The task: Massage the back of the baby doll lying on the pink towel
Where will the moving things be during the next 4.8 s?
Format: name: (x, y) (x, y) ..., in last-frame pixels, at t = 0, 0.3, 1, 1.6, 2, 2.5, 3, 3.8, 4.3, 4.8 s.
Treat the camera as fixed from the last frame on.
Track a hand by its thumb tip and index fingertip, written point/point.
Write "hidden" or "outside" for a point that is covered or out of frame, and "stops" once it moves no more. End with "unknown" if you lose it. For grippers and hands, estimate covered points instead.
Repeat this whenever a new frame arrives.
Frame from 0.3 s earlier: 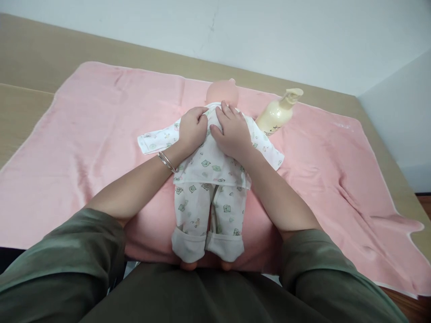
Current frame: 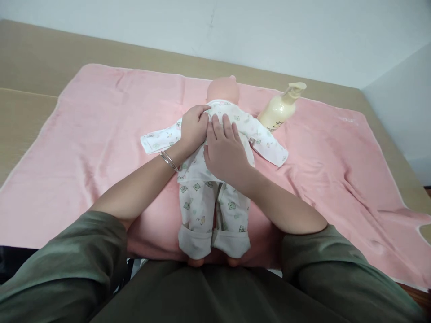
left hand: (203, 115)/(212, 110) (203, 115)/(213, 110) (202, 115)/(212, 110) (203, 115)/(212, 110) (204, 116)/(213, 109) (208, 117)/(215, 110) (215, 118)/(217, 116) (213, 117)/(213, 117) (211, 113)/(211, 121) (212, 114)/(211, 120)
right hand: (209, 140)/(208, 118) (221, 123)/(228, 105) (218, 120)/(220, 102) (222, 124)/(232, 107) (222, 128)/(216, 113) (223, 125)/(220, 109) (224, 126)/(227, 117) (226, 119)/(225, 116) (224, 123)/(225, 130) (223, 113)/(227, 114)

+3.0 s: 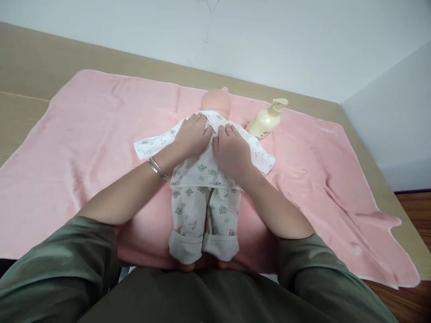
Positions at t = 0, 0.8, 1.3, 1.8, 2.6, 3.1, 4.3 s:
left hand: (207, 126)/(210, 123) (206, 125)/(206, 125) (204, 122)/(203, 129) (204, 122)/(204, 128) (207, 125)/(207, 128) (212, 131)/(210, 124) (215, 136)/(213, 121)
right hand: (215, 134)/(218, 125) (217, 127)/(217, 124) (215, 131)/(216, 137) (215, 122)/(219, 122) (214, 131)/(221, 123) (218, 120)/(219, 120) (218, 120)/(224, 116)

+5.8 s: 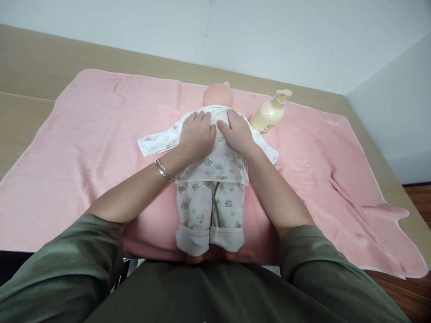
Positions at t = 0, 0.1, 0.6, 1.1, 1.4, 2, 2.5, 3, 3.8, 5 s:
left hand: (212, 124)/(209, 114) (215, 128)/(214, 118) (208, 117)/(210, 117) (211, 123)/(210, 114) (211, 120)/(209, 115) (212, 119)/(211, 110) (215, 126)/(215, 114) (211, 118)/(210, 111) (207, 118)/(210, 115) (217, 133)/(215, 115)
right hand: (217, 118)/(222, 114) (218, 118)/(223, 114) (218, 129)/(220, 126) (218, 126)/(223, 116) (219, 126)/(217, 124) (219, 131)/(215, 125) (223, 117)/(227, 112) (218, 124)/(221, 111) (218, 130)/(222, 113) (223, 119)/(226, 107)

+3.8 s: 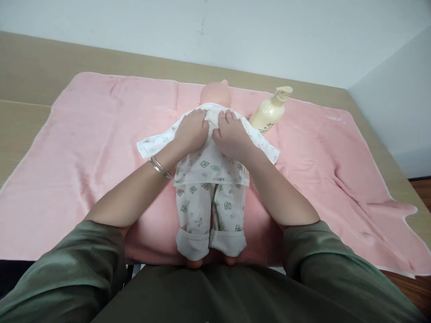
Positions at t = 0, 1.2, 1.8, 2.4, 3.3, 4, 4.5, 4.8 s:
left hand: (205, 119)/(209, 115) (216, 134)/(214, 115) (205, 121)/(209, 115) (210, 123)/(210, 113) (216, 127)/(216, 115) (218, 133)/(218, 119) (203, 116)/(206, 116) (203, 117)/(206, 121)
right hand: (217, 131)/(221, 113) (222, 120)/(225, 107) (211, 135)/(213, 115) (217, 124)/(223, 106) (222, 119)/(227, 106) (219, 119)/(228, 107) (213, 124)/(220, 109) (218, 117)/(223, 106)

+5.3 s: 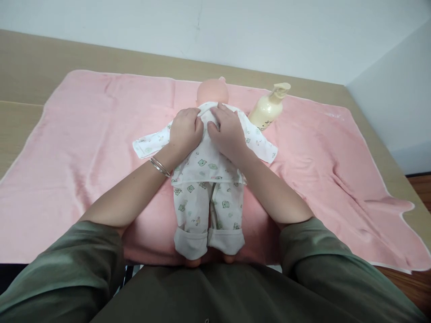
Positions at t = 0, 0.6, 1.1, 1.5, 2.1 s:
left hand: (197, 117)/(204, 116) (196, 118)/(205, 116) (195, 116)/(202, 119) (188, 93)/(196, 101) (253, 52)/(276, 59)
right hand: (213, 123)/(207, 110) (213, 120)/(210, 105) (212, 119)/(207, 107) (263, 70)/(259, 42) (262, 67)/(246, 74)

